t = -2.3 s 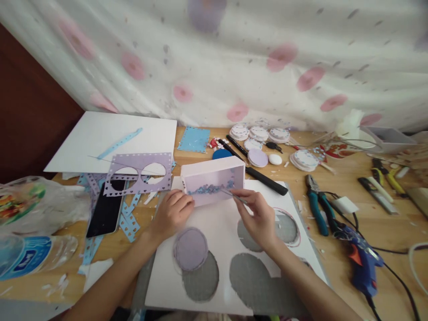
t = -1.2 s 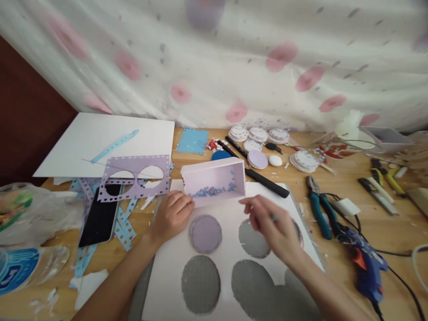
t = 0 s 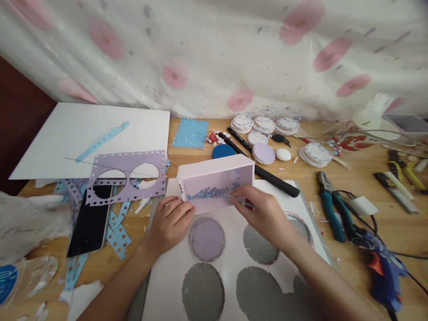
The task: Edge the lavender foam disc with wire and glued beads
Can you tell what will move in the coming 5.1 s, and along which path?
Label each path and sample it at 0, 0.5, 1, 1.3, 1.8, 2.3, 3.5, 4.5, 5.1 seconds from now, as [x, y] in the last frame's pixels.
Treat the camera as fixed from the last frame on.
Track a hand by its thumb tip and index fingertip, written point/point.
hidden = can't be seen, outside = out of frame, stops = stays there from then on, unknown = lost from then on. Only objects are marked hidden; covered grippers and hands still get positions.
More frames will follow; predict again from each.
lavender foam disc: [207, 239] [207, 239] [207, 239] [207, 239] [207, 239] [207, 239] [217, 246] [212, 216] [213, 215]
pale lavender bead box: [216, 183] [216, 183] [213, 176] [208, 170] stops
teal tweezers: [242, 202] [245, 202] [257, 192] [271, 203] [252, 218] [246, 220] [267, 212] [276, 212] [270, 215]
tiny blue bead: hidden hidden hidden [234, 193] [223, 210] [218, 213] [237, 201] [244, 198] [238, 203]
left hand: [190, 210]/[197, 213] [190, 211]/[198, 214] [186, 203]/[192, 201] [183, 196]/[187, 184] [211, 214]/[216, 210] [215, 216]/[217, 219] [222, 286]/[231, 232] [214, 235]/[229, 211] [213, 236]/[228, 207]
right hand: [235, 200]/[233, 199] [236, 198]/[234, 200] [245, 189]/[244, 191] [262, 199]/[259, 200] [246, 215]/[244, 216] [242, 217]/[241, 219] [265, 209]/[261, 211] [275, 209]/[269, 211] [266, 212]/[264, 215]

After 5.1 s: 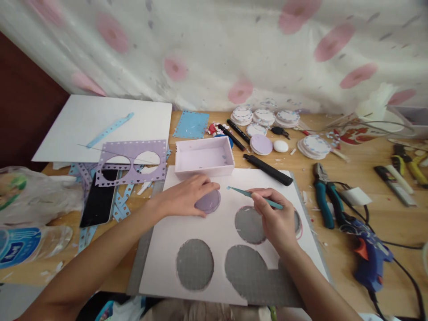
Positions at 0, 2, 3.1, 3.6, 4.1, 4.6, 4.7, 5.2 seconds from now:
teal tweezers: [257, 198] [201, 236] [202, 232] [201, 232] [201, 233] [201, 236] [202, 245] [223, 229]
blue hot glue gun: [368, 248] hidden [250, 197] [250, 198] [249, 198] [282, 186] stops
tiny blue bead: [229, 187] [205, 203] [207, 205] [207, 206] [207, 206] [205, 207] [205, 210] [210, 208]
left hand: [206, 216]/[220, 191] [205, 216]/[190, 225] [206, 216]/[193, 226] [207, 217]/[191, 225] [207, 217]/[190, 224] [206, 220]/[189, 228] [207, 222]/[190, 230] [223, 218]/[215, 235]

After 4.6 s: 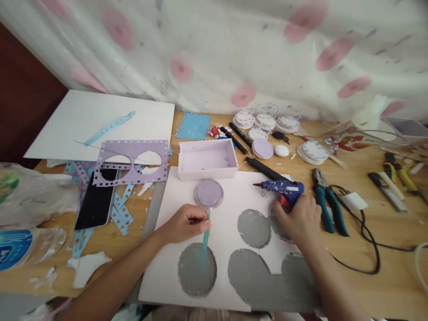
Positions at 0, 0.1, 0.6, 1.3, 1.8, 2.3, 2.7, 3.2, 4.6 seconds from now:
teal tweezers: [205, 239] [208, 248] [229, 232] [245, 220] [240, 223] [237, 228] [239, 227] [236, 230] [234, 230]
tiny blue bead: [209, 210] [210, 213] [214, 210] [221, 206] [219, 209] stops
left hand: [211, 223]/[193, 231] [212, 225]/[194, 233] [229, 221]/[220, 238] [211, 211]/[210, 207] stops
right hand: [276, 199]/[290, 198] [276, 201]/[293, 197] [232, 234]/[236, 250] [239, 212]/[246, 217] [234, 218]/[240, 222] [231, 222]/[236, 226] [232, 222]/[238, 226] [230, 225]/[235, 228] [229, 225]/[233, 228]

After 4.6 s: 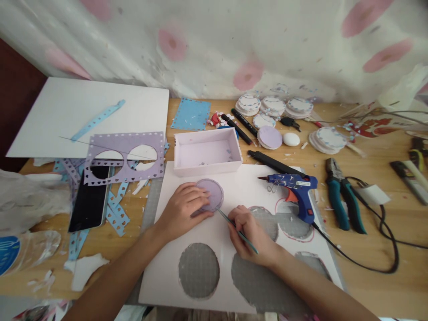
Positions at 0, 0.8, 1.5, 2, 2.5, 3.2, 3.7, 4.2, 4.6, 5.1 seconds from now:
lavender foam disc: [209, 196] [208, 196] [190, 222] [190, 222] [190, 222] [190, 222] [211, 228] [212, 209] [210, 202] [210, 202]
pale lavender bead box: [207, 152] [207, 152] [206, 154] [213, 167] [215, 167] [209, 157] stops
teal tweezers: [238, 232] [241, 232] [301, 210] [250, 199] [236, 189] [266, 192] [260, 198] [258, 205] [257, 208] [257, 208]
tiny blue bead: hidden hidden hidden hidden hidden [231, 182] [228, 190] [227, 197] [228, 201] [228, 202]
left hand: [213, 212]/[211, 206] [212, 213]/[210, 206] [181, 180]/[187, 171] [180, 191]/[191, 194] [180, 190]/[191, 193] [187, 197]/[193, 179] [203, 211]/[213, 200] [213, 200]/[216, 195] [212, 201]/[215, 201] [213, 206]/[215, 204]
right hand: [231, 225]/[236, 230] [235, 227]/[241, 233] [283, 206]/[291, 198] [235, 195]/[233, 197] [230, 184]/[226, 187] [255, 189]/[258, 188] [252, 195]/[254, 195] [247, 202]/[250, 203] [244, 207]/[247, 207] [245, 205]/[247, 206]

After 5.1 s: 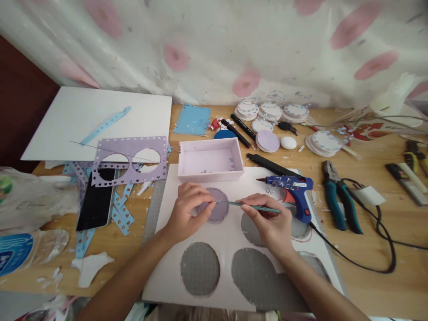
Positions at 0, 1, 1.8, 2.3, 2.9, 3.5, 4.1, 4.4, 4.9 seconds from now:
teal tweezers: [254, 207] [213, 237] [204, 228] [205, 226] [205, 227] [205, 229] [205, 229] [204, 228] [239, 264]
blue hot glue gun: [292, 186] [292, 186] [287, 184] [254, 192] [256, 194] [256, 195] [264, 195] [288, 184] [284, 190]
tiny blue bead: [227, 202] [203, 200] [210, 198] [211, 198] [212, 199] [211, 200] [211, 200] [209, 198] [233, 218]
left hand: [214, 206]/[216, 204] [210, 216]/[211, 232] [207, 213]/[200, 225] [206, 213]/[197, 223] [206, 214]/[200, 225] [207, 214]/[201, 224] [206, 214]/[200, 226] [205, 213]/[200, 225] [232, 235]/[217, 252]
right hand: [243, 204]/[245, 205] [234, 243]/[220, 242] [274, 197]/[290, 196] [248, 201]/[258, 198] [249, 202]/[259, 197] [250, 203]/[258, 198] [257, 200]/[271, 195] [280, 197]/[294, 197] [237, 257]/[243, 268]

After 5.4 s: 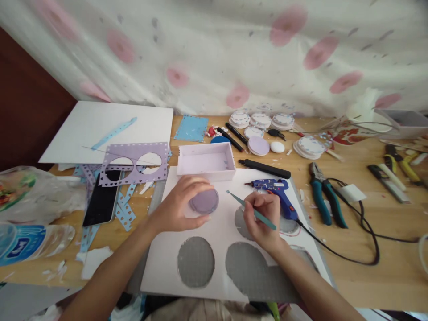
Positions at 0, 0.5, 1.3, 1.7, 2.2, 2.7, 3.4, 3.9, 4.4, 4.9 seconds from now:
pale lavender bead box: [205, 160] [205, 160] [205, 160] [205, 160] [205, 160] [205, 160] [205, 160] [205, 160] [210, 172] [210, 171]
teal tweezers: [253, 211] [244, 212] [238, 214] [237, 215] [238, 213] [236, 214] [233, 216] [271, 201] [267, 189] [247, 187]
tiny blue bead: [228, 192] [219, 199] [217, 201] [217, 202] [218, 200] [218, 200] [216, 201] hidden hidden hidden
left hand: [209, 217]/[215, 191] [211, 215]/[214, 189] [211, 214]/[212, 189] [211, 214]/[213, 189] [209, 218]/[215, 193] [210, 218]/[215, 194] [209, 219]/[215, 194] [195, 201]/[201, 177] [186, 192]/[197, 194] [189, 189]/[198, 191]
right hand: [247, 204]/[256, 208] [237, 205]/[247, 208] [232, 208]/[240, 211] [231, 210]/[239, 213] [233, 207]/[241, 211] [231, 208]/[238, 212] [230, 212]/[234, 216] [265, 195]/[272, 199] [252, 187]/[256, 185] [240, 185]/[240, 188]

